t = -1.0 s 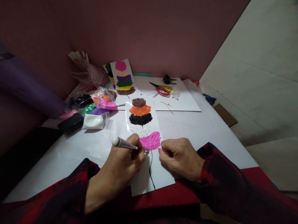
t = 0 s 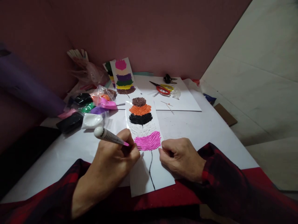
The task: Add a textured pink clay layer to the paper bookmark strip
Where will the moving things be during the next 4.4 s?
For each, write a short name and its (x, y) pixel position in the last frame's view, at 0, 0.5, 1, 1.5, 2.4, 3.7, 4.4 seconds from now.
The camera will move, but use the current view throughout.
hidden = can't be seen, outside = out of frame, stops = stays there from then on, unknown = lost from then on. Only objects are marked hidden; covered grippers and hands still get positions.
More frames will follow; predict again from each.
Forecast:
white marker pen with pink band: (113, 138) (117, 136) (121, 141) (125, 142) (124, 138) (119, 133) (120, 134)

